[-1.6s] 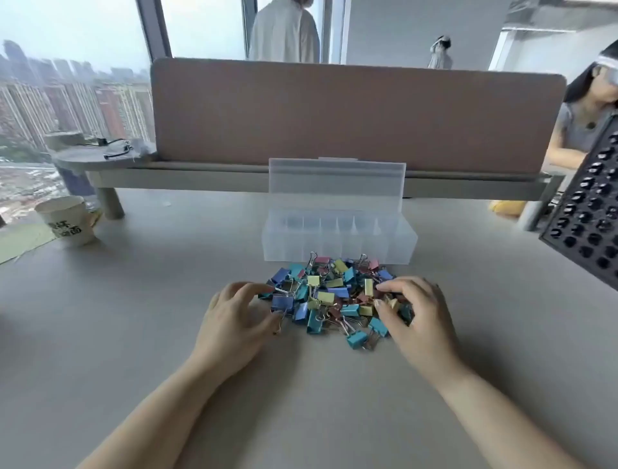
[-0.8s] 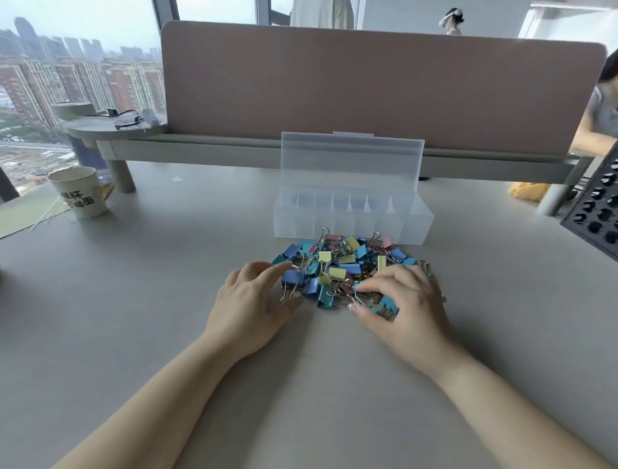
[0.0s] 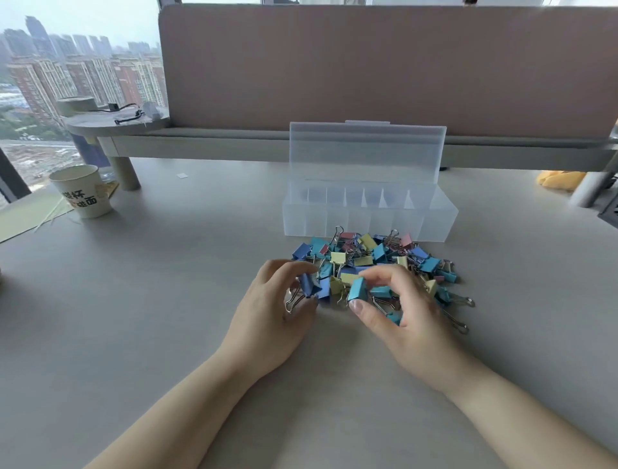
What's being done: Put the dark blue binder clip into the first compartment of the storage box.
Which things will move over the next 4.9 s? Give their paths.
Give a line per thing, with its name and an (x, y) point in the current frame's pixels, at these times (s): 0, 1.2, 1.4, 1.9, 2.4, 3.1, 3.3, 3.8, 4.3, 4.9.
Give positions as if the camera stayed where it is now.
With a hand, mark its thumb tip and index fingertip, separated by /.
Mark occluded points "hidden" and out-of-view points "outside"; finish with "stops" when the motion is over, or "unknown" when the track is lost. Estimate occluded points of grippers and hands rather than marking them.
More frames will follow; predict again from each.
dark blue binder clip: (308, 284) (309, 290) (288, 268) (256, 233) (266, 250) (279, 264) (279, 264) (283, 254) (285, 242) (288, 227)
dark blue binder clip: (323, 288) (327, 295) (316, 265) (271, 224) hidden hidden hidden hidden hidden hidden
light blue binder clip: (357, 289) (389, 283) (373, 248) (347, 249) (352, 253) (353, 245) (357, 239) (350, 219) (374, 207) (340, 203)
light blue binder clip: hidden hidden hidden (292, 270) (292, 270) (303, 271) (308, 278) (307, 258) (312, 224) (313, 222)
left hand: (311, 298)/(318, 268) (339, 305)/(330, 277) (329, 277)/(311, 260) (287, 218)/(287, 220) (296, 263)/(295, 247) (306, 280)/(302, 268) (304, 280)/(300, 272) (310, 268)/(301, 259) (318, 232)/(323, 215) (318, 229)/(323, 213)
right hand: (350, 301)/(356, 279) (370, 282)/(373, 280) (350, 248)/(350, 246) (326, 247)/(330, 245) (343, 259)/(318, 238) (335, 259)/(335, 247) (335, 254)/(335, 243) (332, 224)/(330, 223) (335, 210)/(346, 212) (341, 197)/(346, 210)

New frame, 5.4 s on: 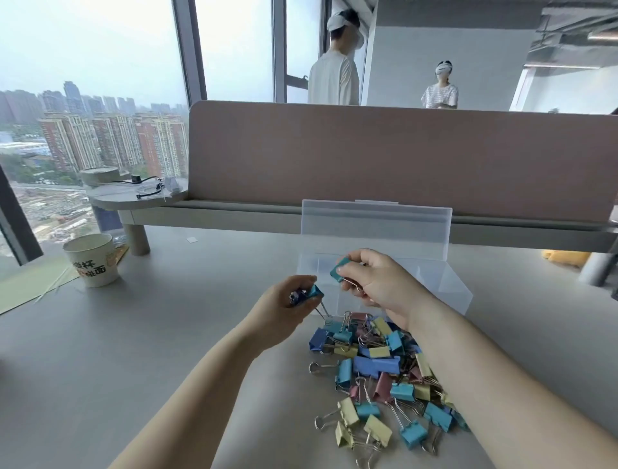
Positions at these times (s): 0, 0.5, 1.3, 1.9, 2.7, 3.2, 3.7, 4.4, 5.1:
dark blue binder clip: (297, 296) (298, 301) (274, 263) (280, 262) (269, 256) (265, 258) (298, 251) (310, 256) (311, 258)
light blue binder clip: (340, 270) (315, 262) (310, 279) (310, 283) (307, 277) (310, 280) (310, 280) (310, 280) hidden
light blue binder clip: (313, 293) (317, 295) (285, 259) (290, 258) (281, 251) (276, 251) (311, 256) (323, 261) (330, 249)
left hand: (318, 296)/(317, 288) (320, 300)/(326, 290) (290, 258)/(290, 252) (297, 256)/(293, 250) (288, 248)/(285, 243) (284, 249)/(280, 243) (305, 258)/(307, 245) (300, 278)/(310, 225) (306, 277)/(316, 206)
right hand: (340, 265)/(336, 263) (313, 270)/(313, 263) (318, 266)/(320, 261) (310, 256)/(302, 260) (308, 284)/(319, 280) (312, 262)/(316, 264) (307, 248)/(307, 252) (308, 252)/(310, 261) (307, 273)/(299, 268)

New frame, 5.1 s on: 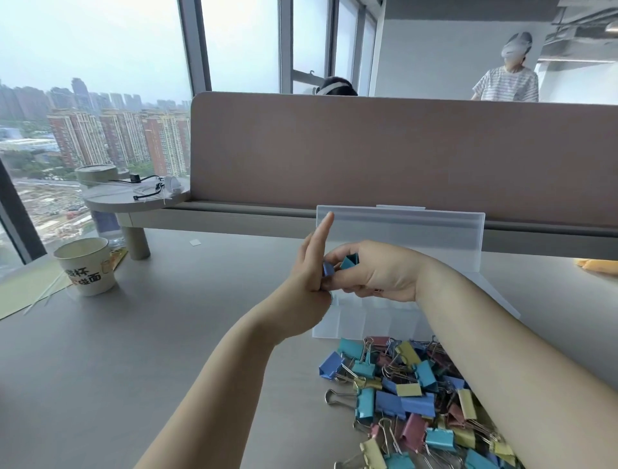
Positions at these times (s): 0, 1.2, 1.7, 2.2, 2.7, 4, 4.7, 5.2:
dark blue binder clip: (327, 270) (330, 271) (338, 296) (332, 301) (327, 308) hidden (321, 323) (321, 323)
light blue binder clip: (350, 261) (347, 261) (359, 271) (342, 277) (339, 280) hidden (344, 260) hidden
left hand: (321, 291)/(334, 211) (312, 278)/(321, 267) (314, 282)/(325, 275) (321, 284)/(331, 281) (308, 278)/(322, 279) (321, 311)/(329, 301) (315, 285)/(324, 285) (293, 263)/(302, 261)
right hand: (323, 287)/(313, 281) (312, 291)/(315, 268) (335, 281)/(327, 283) (323, 290)/(324, 291) (319, 294)/(319, 293) (336, 293)/(320, 289) (329, 268)/(335, 270) (328, 293)/(331, 287)

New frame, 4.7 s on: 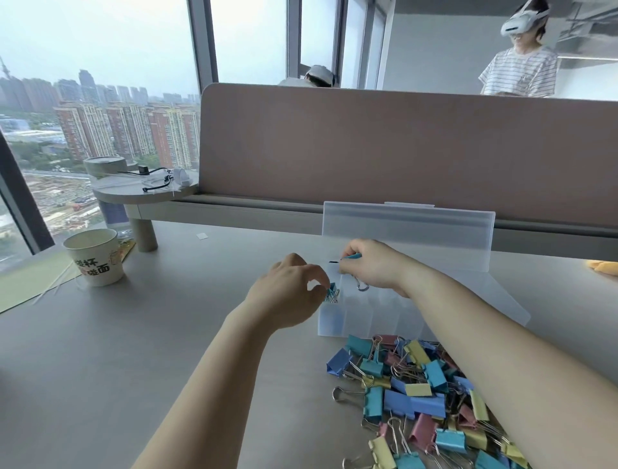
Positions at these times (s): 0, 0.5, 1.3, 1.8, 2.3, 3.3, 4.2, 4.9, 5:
light blue binder clip: (353, 256) hidden hidden (336, 271) (328, 281) (329, 287) (328, 286) (330, 293) (330, 293)
left hand: (324, 281)/(333, 281) (303, 258)/(311, 257) (306, 271)/(317, 271) (311, 275)/(323, 278) (312, 276)/(319, 274) (313, 276)/(317, 273) (321, 283)/(315, 279) (321, 280)/(315, 280) (317, 275)/(313, 271)
right hand: (338, 264)/(344, 266) (336, 290)/(339, 284) (334, 294)/(324, 294) (339, 263)/(329, 269) (328, 278)/(336, 277) (331, 279)/(333, 282) (328, 283)/(334, 281) (334, 273)/(336, 280) (345, 265)/(347, 272)

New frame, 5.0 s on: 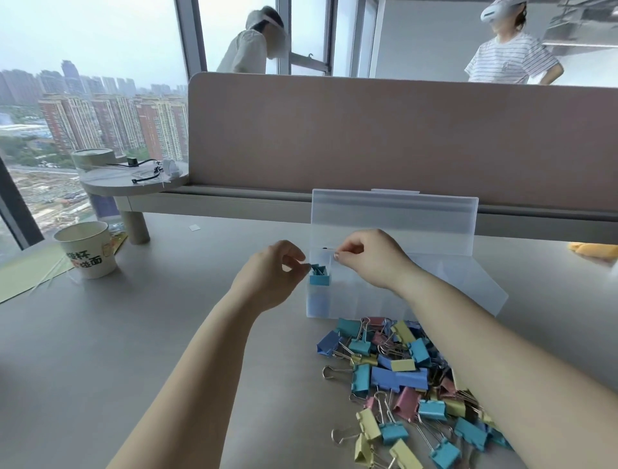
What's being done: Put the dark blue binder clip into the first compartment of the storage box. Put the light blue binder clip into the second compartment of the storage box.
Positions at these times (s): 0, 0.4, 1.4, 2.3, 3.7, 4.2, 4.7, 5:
dark blue binder clip: (328, 343) (328, 343) (338, 306) hidden hidden hidden hidden hidden
yellow binder clip: (403, 332) (403, 332) (443, 335) hidden hidden hidden hidden hidden
dark blue binder clip: (412, 379) (412, 379) (412, 379) (419, 349) (452, 321) (456, 313) (461, 308) (462, 308)
light blue binder clip: (419, 352) (419, 352) (419, 352) hidden (428, 338) (434, 325) (428, 315) (426, 317)
light blue binder clip: (361, 379) (361, 379) (361, 379) hidden (379, 366) (380, 365) (365, 336) (357, 331)
dark blue binder clip: (384, 378) (384, 378) (384, 378) (384, 378) (403, 391) (396, 375) (384, 341) (376, 337)
left hand: (307, 261)/(303, 258) (334, 332)/(333, 319) (344, 313)/(349, 313) (374, 374)/(350, 365) (404, 394)/(392, 366) (400, 388)/(401, 355) (386, 356)/(376, 331) (380, 352)/(367, 327)
right hand: (334, 251)/(336, 258) (397, 312)/(394, 313) (425, 311)/(416, 319) (417, 358)/(413, 349) (423, 346)/(428, 326) (421, 335)/(424, 313) (427, 333)/(421, 303) (428, 330)/(418, 300)

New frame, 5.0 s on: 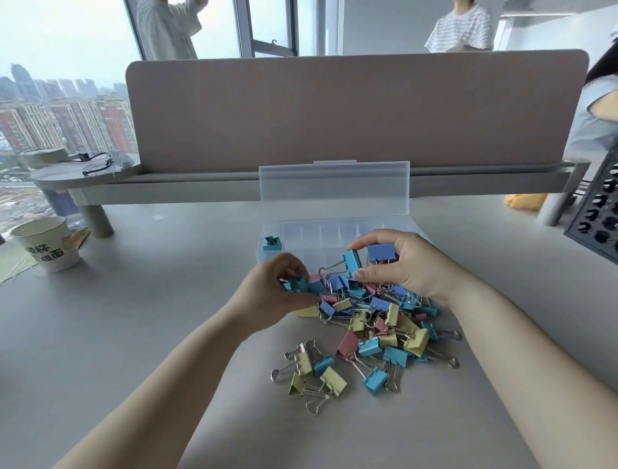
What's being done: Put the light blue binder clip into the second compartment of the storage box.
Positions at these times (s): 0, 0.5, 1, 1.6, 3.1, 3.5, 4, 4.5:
dark blue binder clip: (381, 252) (371, 251) (320, 200) (296, 229) (296, 231) (303, 218) (302, 238) (299, 245)
light blue binder clip: (351, 263) (346, 258) (310, 212) hidden hidden hidden hidden hidden
light blue binder clip: (298, 284) (289, 278) (287, 266) (247, 227) hidden (286, 218) (286, 228) (282, 238)
dark blue binder clip: (316, 287) (313, 290) (310, 281) (274, 237) (288, 240) (288, 240) (288, 240) hidden
left hand: (318, 299)/(307, 280) (307, 289)/(304, 284) (306, 276)/(298, 272) (270, 234)/(263, 233) (289, 224)/(272, 225) (282, 204)/(282, 219) (283, 232)/(282, 227) (282, 229)/(293, 230)
right hand: (352, 273)/(345, 249) (342, 262)/(341, 245) (299, 217)/(314, 216) (288, 237)/(292, 232) (300, 223)/(296, 232) (303, 218)/(300, 213) (301, 226)/(297, 226) (298, 232)/(291, 231)

